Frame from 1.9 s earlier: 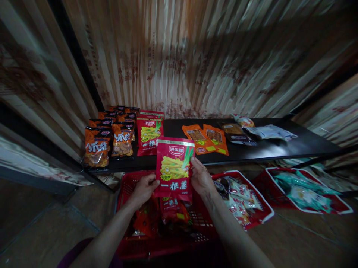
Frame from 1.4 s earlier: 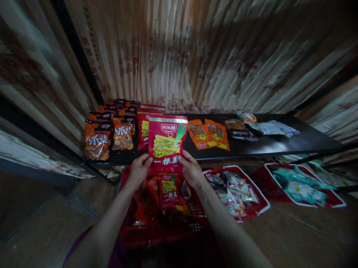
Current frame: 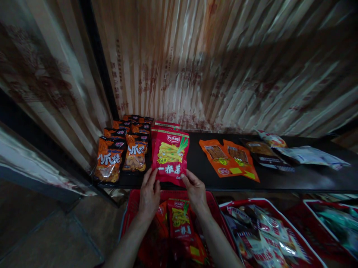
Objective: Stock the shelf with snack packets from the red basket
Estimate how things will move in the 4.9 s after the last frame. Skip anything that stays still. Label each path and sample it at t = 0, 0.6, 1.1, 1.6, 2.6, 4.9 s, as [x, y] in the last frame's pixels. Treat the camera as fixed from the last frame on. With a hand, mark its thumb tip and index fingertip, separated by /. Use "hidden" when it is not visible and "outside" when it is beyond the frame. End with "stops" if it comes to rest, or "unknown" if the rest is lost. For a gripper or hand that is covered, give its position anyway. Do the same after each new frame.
left hand: [156, 180]/[158, 168] [155, 182]/[157, 168] [162, 185]/[169, 173] [165, 183]/[168, 172] [162, 182]/[168, 168] [162, 181]/[167, 166]
right hand: [181, 174]/[182, 168] [179, 173]/[181, 165] [182, 174]/[179, 164] [182, 176]/[180, 166] [177, 129]/[178, 130] [157, 135]/[158, 131]

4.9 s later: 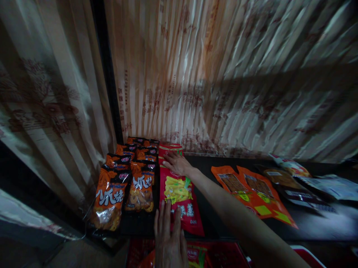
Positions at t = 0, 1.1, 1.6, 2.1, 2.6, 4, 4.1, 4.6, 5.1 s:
left hand: [174, 229]/[180, 208] [176, 229]/[180, 209] [178, 228]/[179, 207] [178, 229]/[179, 207] [182, 228]/[180, 207] [181, 228]/[182, 207] [182, 228]/[183, 208] [181, 229]/[181, 208] [177, 232]/[179, 210]
right hand: [164, 162]/[163, 156] [167, 155]/[165, 153] [167, 149]/[166, 148] [161, 154]/[163, 155] [169, 155]/[169, 150] [157, 158]/[161, 151] [157, 158]/[160, 150] [160, 156]/[162, 147] [196, 174]/[193, 161]

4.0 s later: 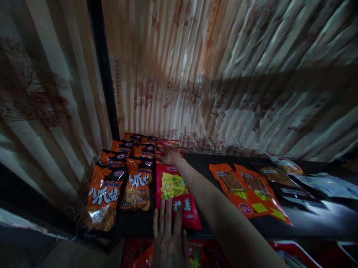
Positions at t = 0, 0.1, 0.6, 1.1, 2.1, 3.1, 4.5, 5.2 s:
red snack packet with yellow sticks picture: [195, 256] [195, 256] [195, 256] [195, 256] [195, 256] [195, 256] [195, 256] outside
left hand: [179, 227]/[180, 206] [180, 227]/[181, 206] [179, 228]/[180, 206] [175, 231]/[177, 208] outside outside unknown
right hand: [154, 155]/[158, 147] [155, 155]/[158, 147] [157, 153]/[160, 144] [196, 171]/[193, 159] [221, 258]/[211, 235] unknown

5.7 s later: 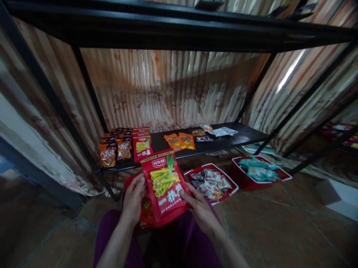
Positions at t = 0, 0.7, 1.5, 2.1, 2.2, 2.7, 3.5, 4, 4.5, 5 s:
red snack packet with yellow sticks picture: [165, 186] [165, 192] [165, 199] [169, 199] [170, 199] [166, 195] [163, 195] [160, 196] [162, 189] [165, 185]
left hand: [145, 179]/[144, 175] [151, 173]/[151, 173] [149, 183]/[151, 184] [152, 182]/[153, 189] [152, 182]/[152, 189] [147, 178]/[151, 181] [143, 176]/[147, 181] [141, 175]/[144, 179] [143, 174]/[147, 175] [149, 181]/[151, 183]
right hand: [182, 189]/[180, 183] [184, 201]/[178, 192] [180, 175]/[175, 175] [183, 173]/[179, 173] [184, 172]/[179, 172] [178, 169]/[175, 170] [172, 166]/[171, 167] [170, 170]/[168, 169] [172, 174]/[170, 174] [173, 169]/[173, 169]

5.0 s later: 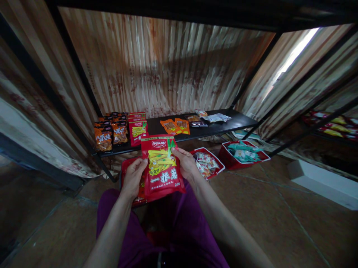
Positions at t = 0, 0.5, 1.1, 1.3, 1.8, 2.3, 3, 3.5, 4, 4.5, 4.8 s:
red snack packet with yellow sticks picture: [161, 166] [161, 166] [157, 160] [154, 156] [153, 157] [148, 152] [152, 151] [152, 147] stops
left hand: [148, 161]/[149, 163] [146, 160]/[146, 164] [148, 160]/[149, 159] [143, 158]/[145, 158] [146, 164]/[147, 162] [139, 159]/[142, 158] [141, 155]/[144, 154] [145, 155]/[146, 153] [148, 161]/[146, 157] [147, 163]/[144, 159] [147, 163]/[144, 160]
right hand: [170, 149]/[171, 150] [169, 147]/[169, 148] [168, 145]/[166, 147] [166, 152]/[164, 152] [165, 152]/[165, 152] [162, 162]/[161, 159] [161, 167]/[163, 159] [161, 164]/[163, 157] [161, 163]/[163, 156] [164, 167]/[163, 162] [165, 166]/[164, 161]

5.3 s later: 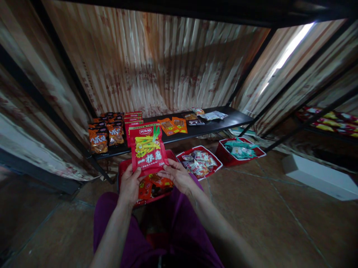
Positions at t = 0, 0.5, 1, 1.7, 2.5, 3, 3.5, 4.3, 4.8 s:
red snack packet with yellow sticks picture: [148, 149] [149, 147] [153, 146] [142, 151] [154, 163] [156, 164] [155, 163] [158, 166] [152, 163]
left hand: [144, 166]/[141, 162] [144, 166]/[142, 161] [149, 163]/[140, 151] [141, 164]/[141, 160] [146, 168]/[149, 166] [145, 165]/[149, 164] [139, 157]/[143, 154] [142, 159]/[146, 157] [140, 163]/[141, 162]
right hand: [164, 166]/[162, 163] [164, 165]/[164, 161] [164, 160]/[162, 155] [146, 189]/[144, 173] [164, 143]/[162, 143] [166, 144]/[167, 144] [167, 146]/[167, 147] [170, 145]/[170, 146] [166, 147]/[165, 149]

